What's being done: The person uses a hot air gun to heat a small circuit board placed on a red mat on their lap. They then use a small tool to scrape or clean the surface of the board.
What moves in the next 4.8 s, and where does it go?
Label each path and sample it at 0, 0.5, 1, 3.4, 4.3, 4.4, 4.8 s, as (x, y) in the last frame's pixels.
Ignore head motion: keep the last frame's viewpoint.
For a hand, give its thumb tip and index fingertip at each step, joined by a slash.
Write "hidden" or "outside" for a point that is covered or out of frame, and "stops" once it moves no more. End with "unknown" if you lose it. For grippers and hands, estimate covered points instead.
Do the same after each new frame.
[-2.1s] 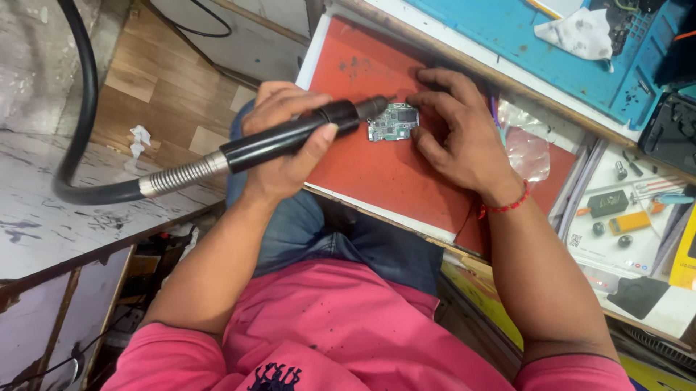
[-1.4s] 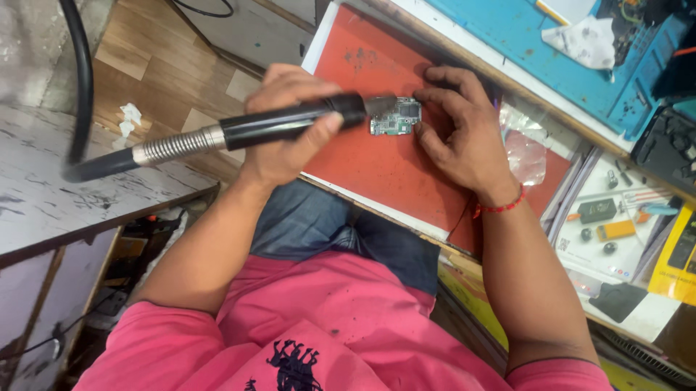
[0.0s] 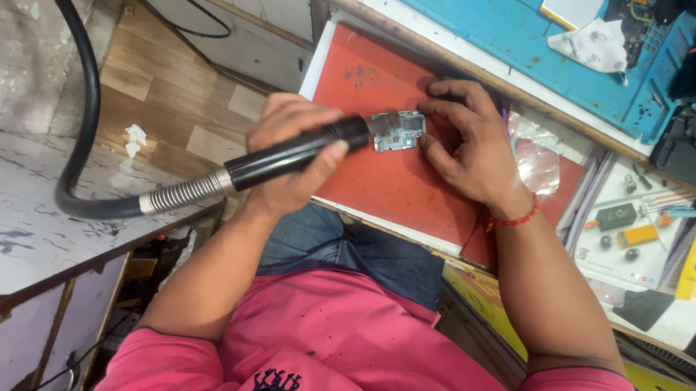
black hot air gun with hose: (296, 153) (286, 142) (285, 157) (283, 128) (290, 107) (309, 140) (299, 123)
left hand: (343, 146)/(332, 113) (329, 137)/(321, 110) (330, 163)/(325, 137) (322, 129)/(314, 99) (347, 115)/(335, 83) (358, 128)/(348, 94) (351, 124)/(342, 87)
right hand: (430, 139)/(426, 108) (410, 136)/(408, 106) (410, 149)/(409, 120) unknown

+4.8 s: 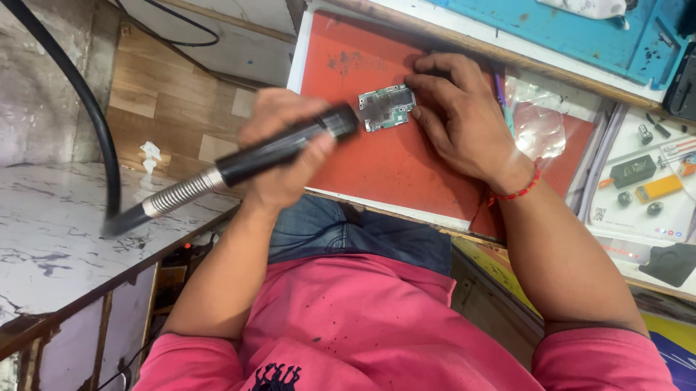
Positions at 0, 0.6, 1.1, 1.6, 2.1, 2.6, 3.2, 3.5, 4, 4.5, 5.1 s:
black hot air gun with hose: (286, 146) (303, 130) (308, 139) (318, 148) (315, 140) (317, 139) (328, 157) (318, 145) (326, 146) (332, 157) (339, 150)
left hand: (329, 140)/(318, 110) (342, 116)/(330, 87) (344, 119)/(334, 93) (358, 132)/(348, 104) (363, 133)/(351, 106) (365, 137)/(354, 110) (367, 143)/(358, 116) (368, 143)/(357, 115) (370, 142)/(358, 113) (373, 147)/(361, 115) (382, 148)/(371, 114)
right hand: (416, 113)/(412, 80) (429, 91)/(422, 57) (436, 101)/(432, 64) (442, 106)/(439, 73) (443, 109)/(441, 76) (445, 118)/(441, 84) (443, 115)/(440, 82) (447, 114)/(445, 81) (447, 118)/(442, 86) (448, 116)/(445, 84) (446, 113)/(442, 80)

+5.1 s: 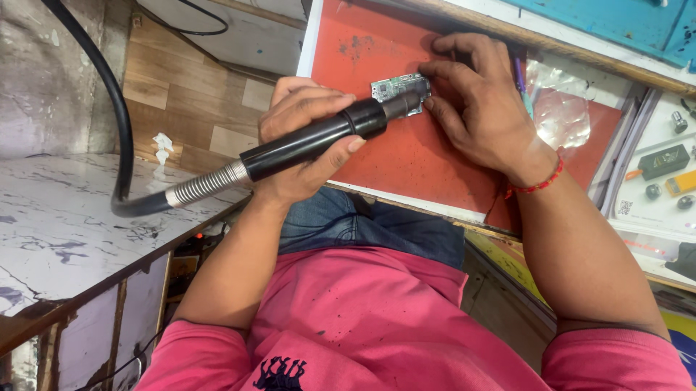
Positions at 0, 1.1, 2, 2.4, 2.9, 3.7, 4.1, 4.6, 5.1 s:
black hot air gun with hose: (311, 140) (293, 150) (298, 159) (289, 140) (297, 144) (307, 157) (286, 138) (294, 154) (309, 152)
left hand: (357, 139)/(345, 102) (330, 125)/(316, 102) (338, 144)/(329, 117) (340, 137)/(328, 110) (346, 138)/(330, 109) (345, 145)/(333, 114) (335, 132)/(321, 102) (336, 148)/(326, 120) (352, 139)/(341, 111)
right hand: (431, 102)/(426, 66) (437, 103)/(436, 68) (436, 124)/(425, 77) (436, 131)/(421, 87) (434, 121)/(427, 81) (433, 117)/(425, 80) (405, 163)/(401, 103) (451, 127)/(443, 81) (434, 119)/(429, 78)

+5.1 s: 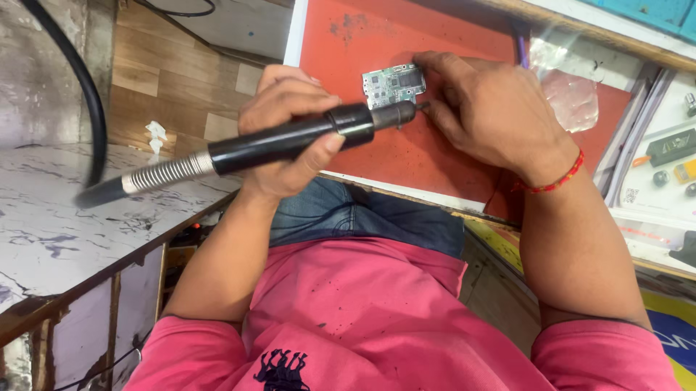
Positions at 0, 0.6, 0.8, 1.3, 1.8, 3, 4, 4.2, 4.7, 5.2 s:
black hot air gun with hose: (290, 139) (268, 121) (272, 124) (258, 118) (262, 119) (267, 126) (271, 135) (265, 120) stops
left hand: (336, 124)/(325, 94) (326, 121)/(311, 90) (326, 121)/(310, 87) (317, 115)/(302, 84) (320, 117)/(307, 86) (321, 120)/(307, 91) (319, 121)/(304, 90) (319, 118)/(302, 87) (315, 121)/(302, 92) (311, 115)/(297, 85)

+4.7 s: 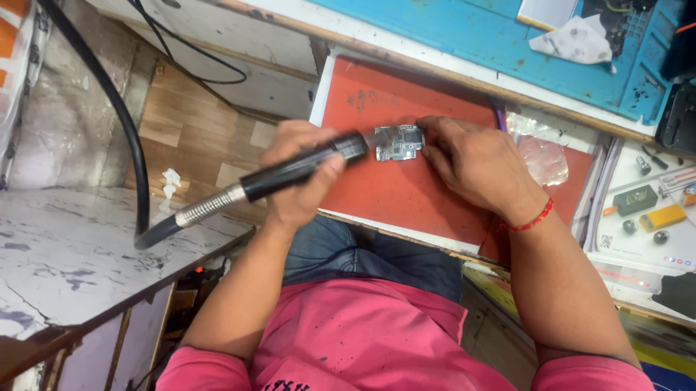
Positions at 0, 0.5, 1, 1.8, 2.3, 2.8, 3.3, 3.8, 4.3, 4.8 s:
black hot air gun with hose: (303, 167) (303, 165) (301, 165) (301, 183) (298, 174) (298, 167) (303, 167) (295, 162) (305, 170) (303, 167)
left hand: (346, 165)/(336, 143) (343, 161)/(333, 138) (339, 159)/(328, 136) (332, 164)/(322, 145) (331, 158)/(321, 139) (334, 158)/(323, 141) (343, 165)/(333, 145) (339, 162)/(327, 137) (346, 172)/(335, 146) (346, 163)/(335, 138)
right hand: (429, 148)/(425, 122) (427, 145)/(423, 118) (425, 145)/(422, 116) (422, 147)/(420, 117) (414, 149)/(421, 111) (424, 150)/(419, 110) (427, 155)/(419, 117) (420, 159)/(418, 119) (423, 152)/(416, 125) (431, 146)/(427, 120)

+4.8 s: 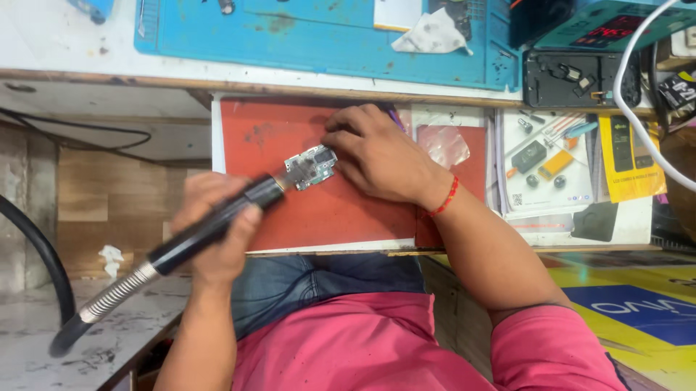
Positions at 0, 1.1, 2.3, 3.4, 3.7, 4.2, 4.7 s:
black hot air gun with hose: (215, 225) (231, 238) (231, 240) (218, 224) (237, 234) (217, 233) (215, 225)
left hand: (259, 207)/(241, 185) (265, 216)/(252, 196) (262, 220)/(248, 201) (256, 208)/(233, 186) (271, 221)/(254, 199) (255, 218)/(242, 200) (260, 216)/(243, 199)

